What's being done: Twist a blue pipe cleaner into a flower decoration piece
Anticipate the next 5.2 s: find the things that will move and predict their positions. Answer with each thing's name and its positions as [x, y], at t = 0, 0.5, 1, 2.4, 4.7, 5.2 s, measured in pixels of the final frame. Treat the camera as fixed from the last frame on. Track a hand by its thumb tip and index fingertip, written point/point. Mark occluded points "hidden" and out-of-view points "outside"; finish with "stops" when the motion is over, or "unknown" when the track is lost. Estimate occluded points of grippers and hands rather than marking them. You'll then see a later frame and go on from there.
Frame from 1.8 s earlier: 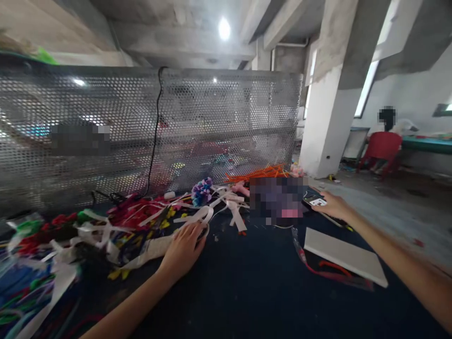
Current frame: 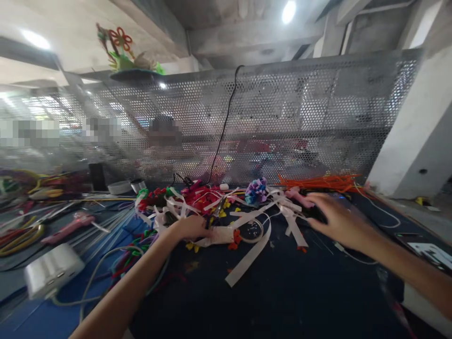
red and green flower headband with ribbons: [155, 201] [155, 201] [155, 201] [155, 201] [141, 140] [220, 163]
blue and purple flower headband with ribbons: [256, 192] [256, 192] [256, 192] [256, 192] [241, 99] [247, 148]
long white ribbon: [244, 221] [241, 222] [236, 219] [238, 221] [218, 255] [218, 255]
beige lace fabric piece: [219, 235] [219, 235] [234, 222] [234, 203] stops
left hand: [214, 230]/[201, 235] [213, 232]/[204, 234] [232, 214]/[234, 213] [226, 229]/[225, 231] [192, 152]/[185, 151] [248, 156]/[246, 156]
right hand: [312, 217]/[306, 201] [251, 239]/[251, 234] [249, 232]/[243, 216] [286, 201]/[286, 200] [270, 149]/[264, 147] unknown

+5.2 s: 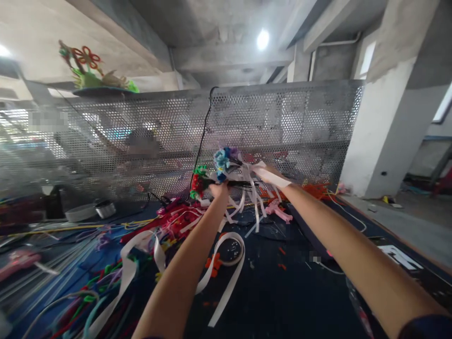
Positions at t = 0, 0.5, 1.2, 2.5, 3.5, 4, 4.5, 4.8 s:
red and green flower headband with ribbons: [200, 182] [206, 194] [202, 200] stops
blue and purple flower headband with ribbons: [225, 167] [232, 191] [232, 213] stops
red pipe cleaner flower: hidden hidden hidden [215, 266] [232, 336] stops
pink pipe cleaner flower: hidden hidden hidden hidden [130, 221] [139, 211] [167, 216] [167, 216]
left hand: [226, 175]/[225, 175] [229, 201]/[229, 202] [171, 227]/[172, 232] [167, 241]/[164, 230] [130, 219]/[119, 215] [140, 212]/[138, 209] [148, 234]/[149, 230] [127, 250]/[126, 251]

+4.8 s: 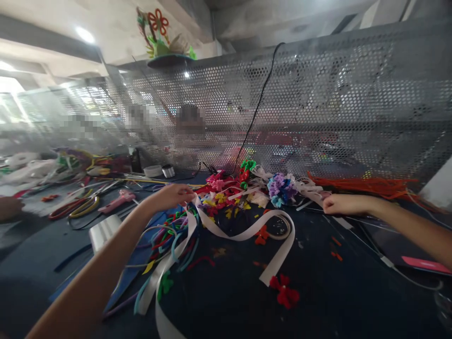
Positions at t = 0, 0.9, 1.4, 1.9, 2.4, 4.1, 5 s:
long white ribbon: [237, 238] [237, 238] [237, 238] [237, 238] [237, 238] [248, 229] [237, 228]
left hand: [197, 198]/[194, 199] [336, 240]/[336, 239] [343, 271]/[352, 272] [322, 273]/[328, 271] [301, 257]/[311, 250] [265, 201]/[269, 205] [172, 170]/[169, 171]
right hand: [327, 214]/[330, 218] [313, 223]/[311, 222] [307, 213]/[306, 213] [329, 228]/[330, 232] [355, 178]/[358, 183] [327, 174]/[323, 172] [340, 255]/[324, 247]

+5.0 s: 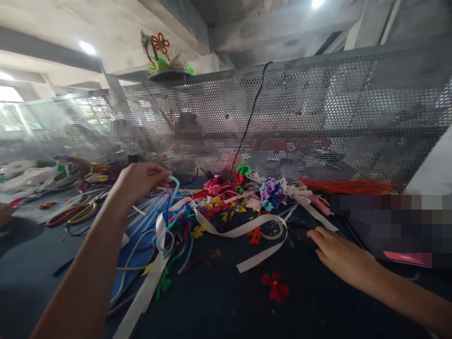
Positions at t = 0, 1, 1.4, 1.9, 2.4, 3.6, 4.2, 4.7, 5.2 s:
light blue pipe cleaner: [176, 186] [305, 248] [301, 232] [302, 238] [312, 250] [310, 244] [312, 247] [306, 240] [309, 244]
clear plastic bag with red edge: [422, 302] [422, 302] outside [414, 271] [414, 271] hidden hidden hidden hidden
short orange pipe cleaner: hidden hidden hidden hidden hidden outside outside [350, 274] [350, 274]
left hand: [173, 175]/[170, 176] [288, 239]/[283, 235] [293, 227]/[287, 227] [306, 229]/[300, 229] [306, 224]/[303, 226] [302, 224]/[303, 225] [305, 227]/[304, 229] [292, 219]/[292, 223] [299, 226]/[295, 227]
right hand: [326, 250]/[312, 243] [325, 270]/[314, 269] [328, 224]/[321, 223] [310, 237]/[296, 224] [310, 237]/[299, 228] outside outside outside unknown

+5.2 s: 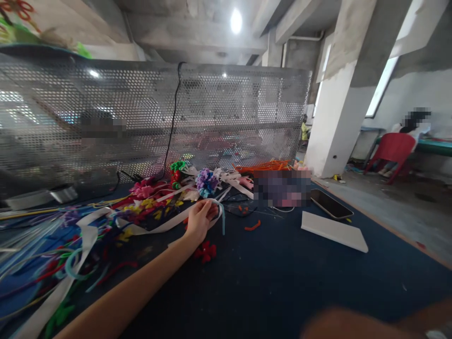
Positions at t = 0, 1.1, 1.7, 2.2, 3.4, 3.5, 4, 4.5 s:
light blue pipe cleaner: [222, 213] [234, 214] [226, 220] [217, 226] [213, 224] [212, 223] [217, 231] [212, 221]
left hand: [214, 200]/[212, 203] [223, 208]/[225, 209] [220, 205]/[220, 205] [222, 207]/[222, 207] [220, 205]/[218, 209] [221, 206]/[218, 210] [223, 207]/[220, 210] [225, 208]/[221, 211]

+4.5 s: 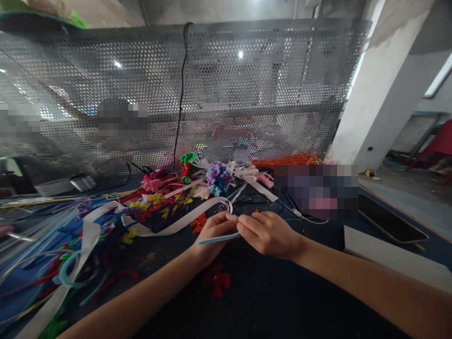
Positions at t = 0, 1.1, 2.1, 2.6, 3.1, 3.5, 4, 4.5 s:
light blue pipe cleaner: [222, 238] [242, 202] [251, 253] [250, 250] [250, 251] [252, 244] [260, 240] [269, 253]
left hand: [240, 221]/[235, 224] [236, 227]/[240, 228] [240, 224]/[239, 226] [244, 224]/[241, 233] [244, 222]/[242, 229] [242, 218]/[240, 225] [231, 229]/[237, 229] [233, 232]/[236, 233]
right hand: [245, 229]/[239, 226] [240, 220]/[242, 229] [246, 222]/[244, 220] [247, 228]/[243, 225] [246, 228]/[242, 225] [244, 221]/[242, 221] [242, 226]/[239, 226] [245, 230]/[242, 230]

